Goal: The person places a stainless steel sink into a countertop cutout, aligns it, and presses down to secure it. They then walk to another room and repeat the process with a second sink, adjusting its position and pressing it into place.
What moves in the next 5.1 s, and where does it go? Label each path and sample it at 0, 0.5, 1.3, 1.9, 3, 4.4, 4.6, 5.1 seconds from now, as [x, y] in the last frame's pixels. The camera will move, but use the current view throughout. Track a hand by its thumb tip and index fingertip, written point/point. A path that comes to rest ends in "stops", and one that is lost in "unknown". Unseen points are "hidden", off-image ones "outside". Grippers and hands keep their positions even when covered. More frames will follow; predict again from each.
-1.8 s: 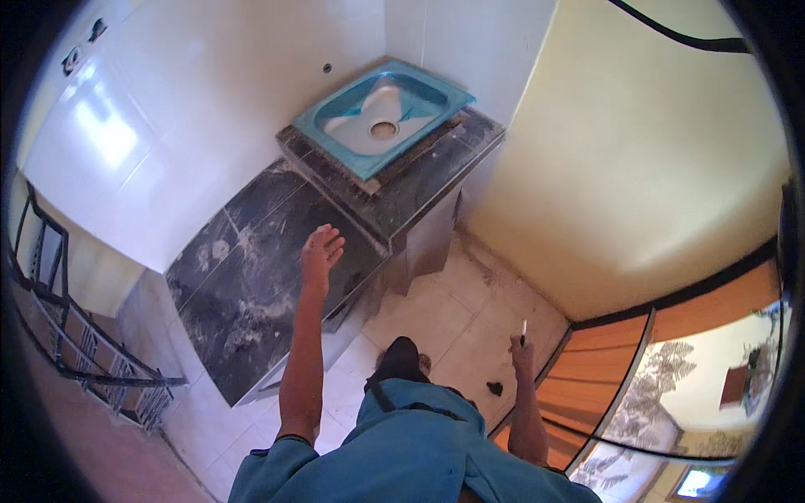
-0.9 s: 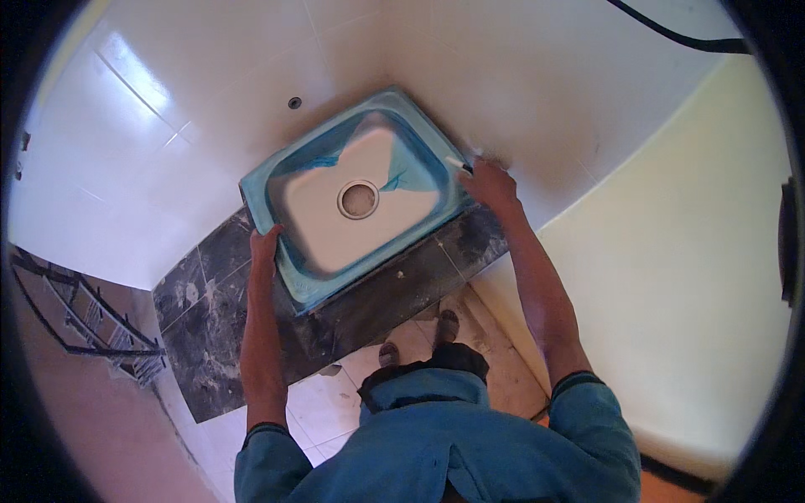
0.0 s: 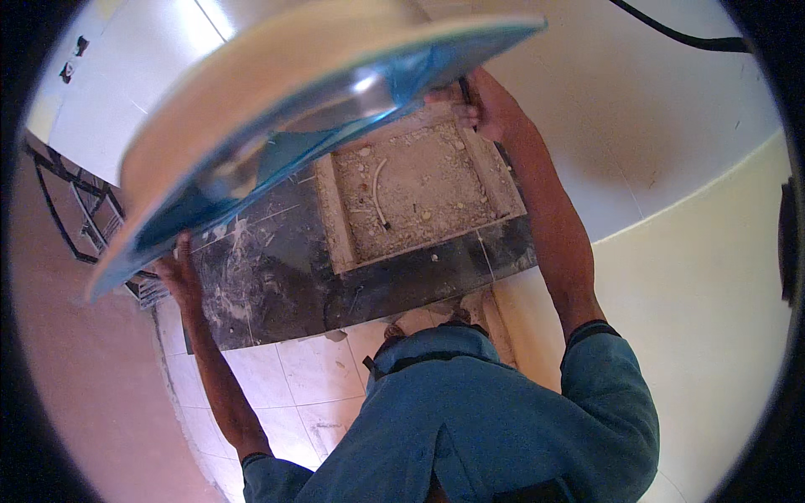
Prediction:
stainless steel sink: [296, 119] [381, 192] [405, 199] [401, 203] [395, 194] [400, 187] stops
black marker with white cap: [464, 88] [503, 130] [492, 157] [495, 153] [534, 235] [533, 220] [538, 226] [540, 227]
left hand: [183, 237]/[161, 232] [275, 251]/[262, 231] [309, 224]/[305, 219] [309, 222]/[303, 217] [300, 230]/[295, 225] [307, 216]/[302, 215] [309, 226]/[305, 223] [307, 225]/[303, 222]
right hand: [461, 57]/[438, 75] [488, 140]/[491, 144] [497, 165]/[502, 162] [492, 161]/[501, 158] [528, 236]/[534, 238] [524, 228]/[533, 228] stops

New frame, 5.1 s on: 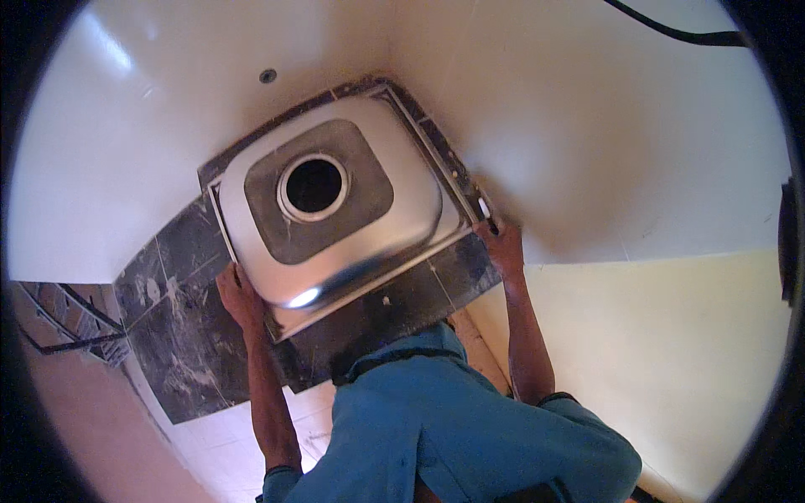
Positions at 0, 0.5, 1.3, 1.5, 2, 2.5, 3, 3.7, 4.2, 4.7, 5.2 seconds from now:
stainless steel sink: [332, 201] [329, 205] [339, 216] [340, 205] [331, 196] [332, 193] [313, 190] [323, 184] [329, 194] [325, 200] [313, 204]
black marker with white cap: [489, 216] [487, 224] [502, 226] [502, 220] [502, 201] [492, 196] [498, 175] [509, 163] [478, 197] [460, 197] [449, 217]
left hand: [239, 268]/[233, 264] [239, 275]/[233, 269] [244, 278]/[238, 273] [247, 274]/[239, 267] [241, 264]/[237, 255] [254, 279]/[248, 276] [241, 267]/[227, 266] [216, 245]/[214, 254] [239, 264]/[235, 265] [240, 276]/[232, 280] [238, 286]/[227, 280]
right hand: [477, 223]/[486, 219] [478, 230]/[487, 228] [489, 233]/[495, 238] [489, 227]/[497, 232] [493, 215]/[504, 208] [484, 206]/[495, 197] [485, 187]/[494, 195] [495, 178]/[498, 186] [470, 209]/[477, 206] [453, 213]/[466, 207] [448, 225]/[456, 217]

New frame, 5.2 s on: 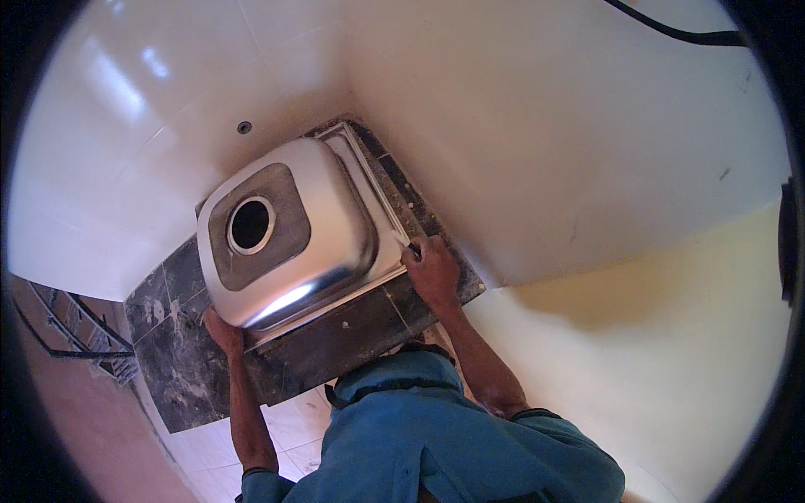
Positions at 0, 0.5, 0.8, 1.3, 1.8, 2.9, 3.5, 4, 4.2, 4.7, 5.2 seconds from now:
stainless steel sink: [289, 236] [281, 254] [303, 234] [308, 229] [303, 231] [308, 234] [302, 235] [295, 242] stops
black marker with white cap: [409, 245] [404, 268] [427, 251] [428, 241] [438, 225] [456, 239] [466, 243] [468, 226] [470, 221] [468, 228] [473, 235]
left hand: [231, 308]/[222, 301] [234, 335]/[221, 330] [242, 315]/[231, 311] [242, 309]/[233, 303] [229, 301]/[226, 302] [234, 310]/[233, 306] [236, 343]/[232, 332] [259, 354]/[241, 335] [257, 355]/[238, 334] [256, 360]/[243, 335] [256, 362]/[246, 339]
right hand: [407, 252]/[417, 244] [401, 275]/[411, 261] [424, 256]/[433, 243] [429, 250]/[437, 235] [431, 234]/[441, 235] [447, 246]/[454, 246] [456, 260]/[449, 242] [450, 243]/[451, 236] [449, 238]/[453, 228] [451, 241]/[452, 236] [454, 247]/[455, 241]

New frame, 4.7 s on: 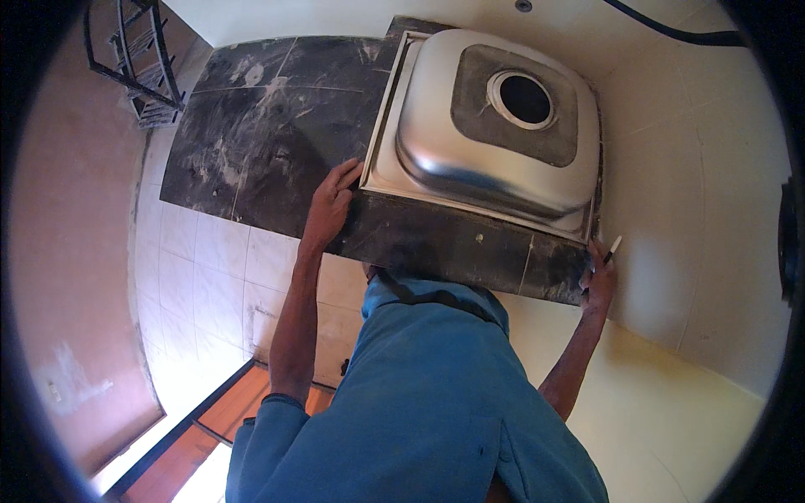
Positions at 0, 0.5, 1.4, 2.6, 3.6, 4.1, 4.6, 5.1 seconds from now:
black marker with white cap: [611, 251] [610, 259] [576, 266] [579, 234] [597, 274] [580, 255] [583, 258] [591, 262]
left hand: [346, 197]/[354, 162] [346, 198]/[352, 168] [356, 165]/[346, 165] [359, 151]/[348, 155] [359, 162]/[346, 161] [357, 173]/[349, 172] [353, 176]/[346, 173] [351, 188]/[347, 178]
right hand: [595, 248]/[592, 244] [593, 254]/[592, 250] [572, 264]/[576, 257] [576, 237]/[581, 239] [590, 271]/[586, 272] [573, 256]/[578, 250] [574, 258]/[570, 261] [582, 260]/[578, 263]

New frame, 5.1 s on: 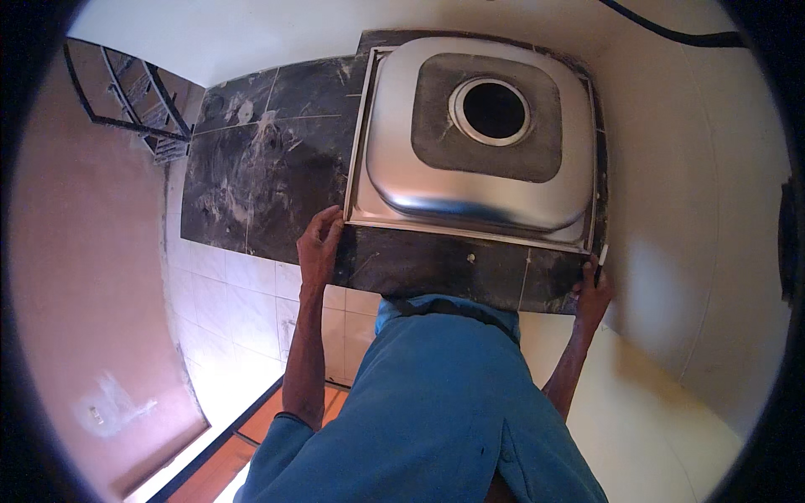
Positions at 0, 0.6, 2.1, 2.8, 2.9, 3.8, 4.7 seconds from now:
stainless steel sink: [478, 138] [476, 138] [503, 161] [476, 140] [500, 163] [506, 156] [481, 145]
black marker with white cap: [600, 264] [603, 265] [612, 281] [614, 273] [614, 275] [615, 271] [597, 274]
left hand: [339, 220]/[336, 209] [339, 224]/[337, 214] [317, 195]/[324, 190] [354, 108]/[356, 101] [343, 116]/[343, 108] [333, 164]/[335, 167] [357, 130]/[353, 123]
right hand: [589, 264]/[587, 265] [592, 266]/[594, 258] [598, 278]/[599, 280] [600, 268]/[600, 275] [595, 267]/[596, 275] [602, 265]/[599, 271] [587, 264]/[587, 273]

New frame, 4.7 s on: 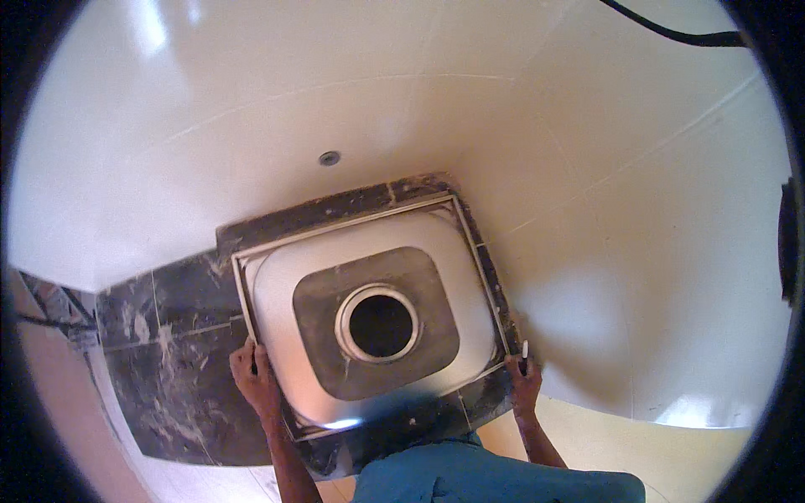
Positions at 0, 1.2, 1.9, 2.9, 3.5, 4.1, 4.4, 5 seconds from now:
stainless steel sink: [375, 317] [374, 313] [355, 299] [352, 283] [375, 314] [370, 309] [369, 311] [364, 313]
black marker with white cap: [525, 358] [517, 353] [537, 362] [517, 358] [509, 354] [509, 356] [499, 363] [498, 333]
left hand: [259, 351]/[250, 341] [250, 347]/[242, 334] [243, 338]/[234, 325] [255, 366]/[245, 356] [252, 368]/[240, 363] [248, 368]/[240, 364] [247, 373]/[240, 368] [246, 380]/[237, 377]
right hand: [512, 358]/[515, 361] [504, 355]/[510, 356] [528, 371]/[524, 370] [509, 373]/[513, 351] [505, 370]/[496, 357] [502, 373]/[494, 352] [494, 379]/[486, 352] [489, 348]/[494, 337]

